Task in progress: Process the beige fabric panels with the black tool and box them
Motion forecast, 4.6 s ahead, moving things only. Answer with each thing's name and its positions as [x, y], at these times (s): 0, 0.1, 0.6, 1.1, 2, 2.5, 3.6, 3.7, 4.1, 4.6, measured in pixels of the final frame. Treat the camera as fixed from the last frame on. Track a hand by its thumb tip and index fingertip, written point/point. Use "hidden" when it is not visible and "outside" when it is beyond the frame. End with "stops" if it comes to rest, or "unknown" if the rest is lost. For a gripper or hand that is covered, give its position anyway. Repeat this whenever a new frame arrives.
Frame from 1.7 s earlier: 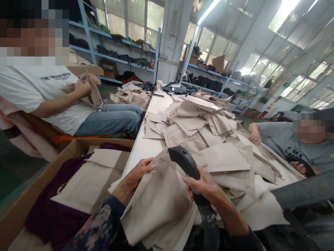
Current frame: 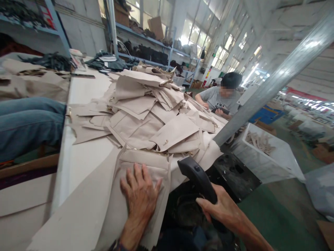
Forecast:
black handheld trimmer: [199, 178] [189, 182] [186, 158] [192, 171] [212, 189] [174, 182] [136, 184] [139, 195] [177, 171] [166, 161]
beige fabric panel with flap: [123, 199] [123, 200] [128, 197] [132, 195] [121, 202] hidden [91, 204] [90, 206] [100, 201] [96, 205]
left hand: [158, 178]/[144, 164] [163, 177]/[147, 163] [165, 177]/[149, 163] [164, 179]/[150, 167] [135, 185]/[134, 193] unknown
right hand: [197, 199]/[201, 199] [190, 206]/[192, 203] [186, 174]/[190, 174] [195, 188]/[197, 186] [214, 213]/[218, 212] [177, 206]/[180, 202] [144, 207]/[150, 201] [151, 220]/[154, 212] [180, 188]/[183, 186] [169, 178]/[172, 177]

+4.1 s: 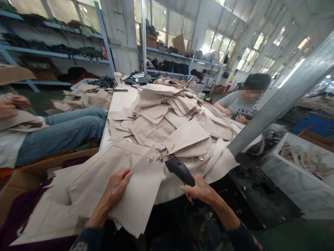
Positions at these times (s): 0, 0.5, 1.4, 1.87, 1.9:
black handheld trimmer: [181, 172] [171, 161] [184, 169] [182, 162] [182, 162]
beige fabric panel with flap: [119, 183] [116, 185] [109, 181] hidden hidden
left hand: [134, 171]/[133, 179] [130, 174]/[129, 181] [138, 193]/[142, 181] unknown
right hand: [181, 187]/[185, 187] [172, 176]/[176, 175] [185, 183]/[190, 185] [182, 177]/[188, 179] [181, 178]/[187, 179]

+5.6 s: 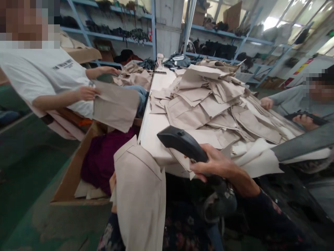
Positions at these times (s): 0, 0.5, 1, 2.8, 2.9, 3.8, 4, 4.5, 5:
black handheld trimmer: [184, 144] [208, 160] [211, 149] [235, 160] [232, 166] [214, 142] [208, 151] [192, 148] [219, 128]
beige fabric panel with flap: hidden hidden [155, 143] hidden [112, 149] stops
beige fabric panel with flap and gold hardware: [201, 145] [201, 145] [201, 145] [201, 145] [201, 145] [199, 160] [196, 158] [192, 161] [199, 101]
right hand: [190, 169]/[189, 165] [211, 184]/[212, 182] [211, 167]/[212, 168] [236, 182]/[232, 178] [234, 190]/[230, 185] [214, 163]/[214, 161] [210, 174]/[207, 168] [196, 170]/[194, 164] [216, 149]/[216, 148]

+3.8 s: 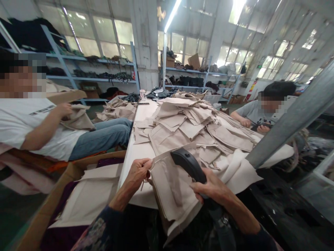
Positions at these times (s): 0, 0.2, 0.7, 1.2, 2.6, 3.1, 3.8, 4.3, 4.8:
black handheld trimmer: [189, 165] [185, 176] [170, 177] [188, 153] [169, 183] [176, 176] [185, 188] [201, 183] [183, 172]
beige fabric panel with flap and gold hardware: [175, 188] [172, 187] [168, 191] [157, 141] [157, 156] [156, 157] [153, 154] [138, 169] hidden
left hand: [155, 160]/[151, 170] [153, 160]/[151, 170] [152, 166]/[151, 175] [131, 126]/[135, 134] [157, 182]/[158, 185] [155, 181]/[155, 184] [153, 156]/[150, 162] [163, 172]/[168, 175] unknown
right hand: [192, 187]/[193, 184] [189, 201]/[187, 194] [175, 200]/[173, 193] [187, 173]/[189, 172] [175, 206]/[172, 198] [177, 195]/[178, 190] [191, 214]/[191, 207] [203, 208]/[205, 204] [183, 186]/[185, 185]

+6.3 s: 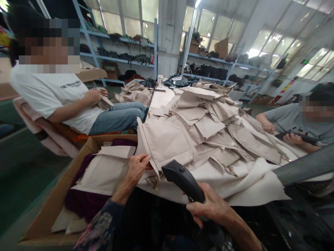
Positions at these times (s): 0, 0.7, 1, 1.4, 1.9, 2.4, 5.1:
black handheld trimmer: [184, 180] [187, 168] [169, 171] [169, 162] [209, 186] [195, 184] hidden
beige fabric panel with flap and gold hardware: [165, 148] [161, 147] [161, 147] [166, 147] [166, 149] [163, 160] hidden
left hand: [153, 157]/[150, 163] [154, 157]/[154, 159] [154, 158]/[152, 161] [157, 158]/[157, 162] [165, 156]/[162, 161] [178, 158]/[174, 165] unknown
right hand: [188, 208]/[185, 200] [188, 191]/[186, 183] [173, 198]/[172, 193] [172, 183]/[172, 180] [212, 209]/[209, 199] [197, 206]/[196, 200] unknown

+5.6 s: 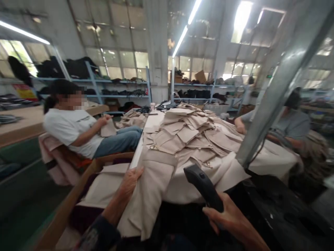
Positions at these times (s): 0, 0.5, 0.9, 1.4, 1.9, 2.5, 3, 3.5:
black handheld trimmer: [204, 186] [162, 175] [185, 158] [175, 166] [175, 158] [187, 154] [170, 166] [177, 169]
beige fabric panel with flap and gold hardware: [150, 192] [155, 189] [145, 187] [153, 180] [156, 177] [165, 181] [168, 186] [154, 188]
left hand: [147, 163]/[149, 166] [149, 174]/[152, 170] [137, 175]/[137, 172] [146, 175]/[145, 174] [143, 160]/[139, 154] [162, 159]/[163, 161] [160, 167]/[162, 169] [152, 172]/[152, 176]
right hand: [203, 207]/[206, 207] [163, 198]/[162, 190] [182, 169]/[186, 170] [175, 176]/[177, 177] [175, 169]/[177, 167] [184, 164]/[186, 165] [170, 180]/[168, 176] [179, 187]/[179, 184]

